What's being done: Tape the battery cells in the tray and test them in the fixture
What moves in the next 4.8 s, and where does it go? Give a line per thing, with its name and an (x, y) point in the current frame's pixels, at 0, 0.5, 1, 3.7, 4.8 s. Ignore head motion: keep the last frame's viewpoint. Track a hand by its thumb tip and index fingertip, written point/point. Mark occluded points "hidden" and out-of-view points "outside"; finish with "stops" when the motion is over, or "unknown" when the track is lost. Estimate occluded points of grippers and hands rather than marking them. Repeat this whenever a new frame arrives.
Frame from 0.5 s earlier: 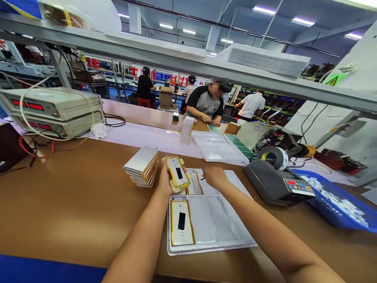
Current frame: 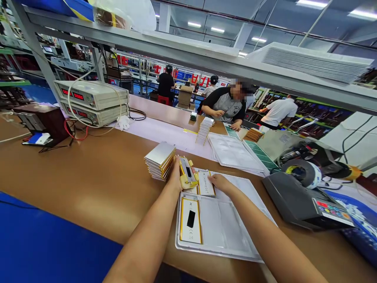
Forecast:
yellow test fixture: (187, 180) (190, 184) (187, 176) hidden (190, 167)
white yellow-edged battery cell: (206, 183) (193, 170) (191, 168) hidden hidden
battery cell with black pad: (191, 220) (191, 220) (191, 220) (230, 175) (193, 161)
thin black pick tool: (213, 188) (210, 197) (206, 207) hidden hidden
left hand: (176, 156)/(190, 164) (179, 157)/(197, 161) (190, 164)/(194, 162) unknown
right hand: (209, 176)/(212, 184) (198, 166)/(199, 169) (212, 203)/(211, 207) (237, 173)/(231, 176) (206, 178)/(202, 176)

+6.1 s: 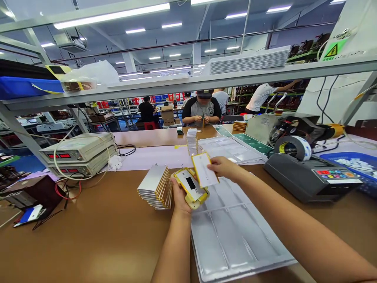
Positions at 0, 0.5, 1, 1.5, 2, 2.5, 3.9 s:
yellow test fixture: (193, 194) (192, 197) (184, 192) (148, 168) (145, 167) (147, 157) (218, 195)
stack of silver battery cells: (156, 187) (156, 187) (156, 187) (156, 187) (156, 187) (156, 187) (163, 184)
white yellow-edged battery cell: (204, 170) (192, 185) (196, 172) hidden hidden hidden hidden
thin black pick tool: hidden (234, 186) (239, 193) (239, 191) (236, 191) (236, 191) (241, 190)
left hand: (173, 177)/(191, 171) (176, 180)/(192, 173) (186, 167)/(190, 159) (165, 173)/(157, 157) (161, 172)/(149, 155) (165, 157)/(155, 146) (171, 204)/(154, 200)
right hand: (208, 167)/(206, 168) (234, 181)/(237, 188) (242, 191)/(242, 196) (243, 189)/(243, 196) (241, 189)/(240, 194) stops

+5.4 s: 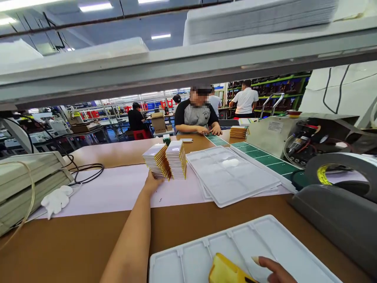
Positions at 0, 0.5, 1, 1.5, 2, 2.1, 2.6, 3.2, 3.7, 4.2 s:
yellow test fixture: (227, 272) (227, 272) (227, 272) (173, 245) (113, 261) outside stops
white plastic compartment tray: (242, 259) (242, 259) (242, 259) (242, 259) (242, 259) outside outside (352, 196) (242, 156) (226, 166)
thin black pick tool: hidden hidden (261, 282) hidden hidden hidden hidden (345, 277) stops
left hand: (164, 179)/(158, 168) (161, 184)/(156, 175) (181, 253)/(171, 234) outside/(170, 231) outside/(115, 257) outside outside outside outside/(173, 275) outside/(172, 272)

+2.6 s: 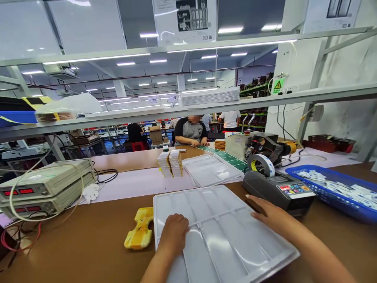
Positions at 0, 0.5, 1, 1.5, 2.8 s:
white plastic compartment tray: (218, 234) (242, 170) (212, 158) (206, 165) (209, 166)
left hand: (186, 227)/(188, 232) (166, 211)/(163, 202) (177, 216)/(178, 213) stops
right hand: (252, 214)/(246, 198) (279, 180)/(281, 168) (224, 164)/(224, 158) (200, 171)/(203, 169) (204, 182)/(205, 177)

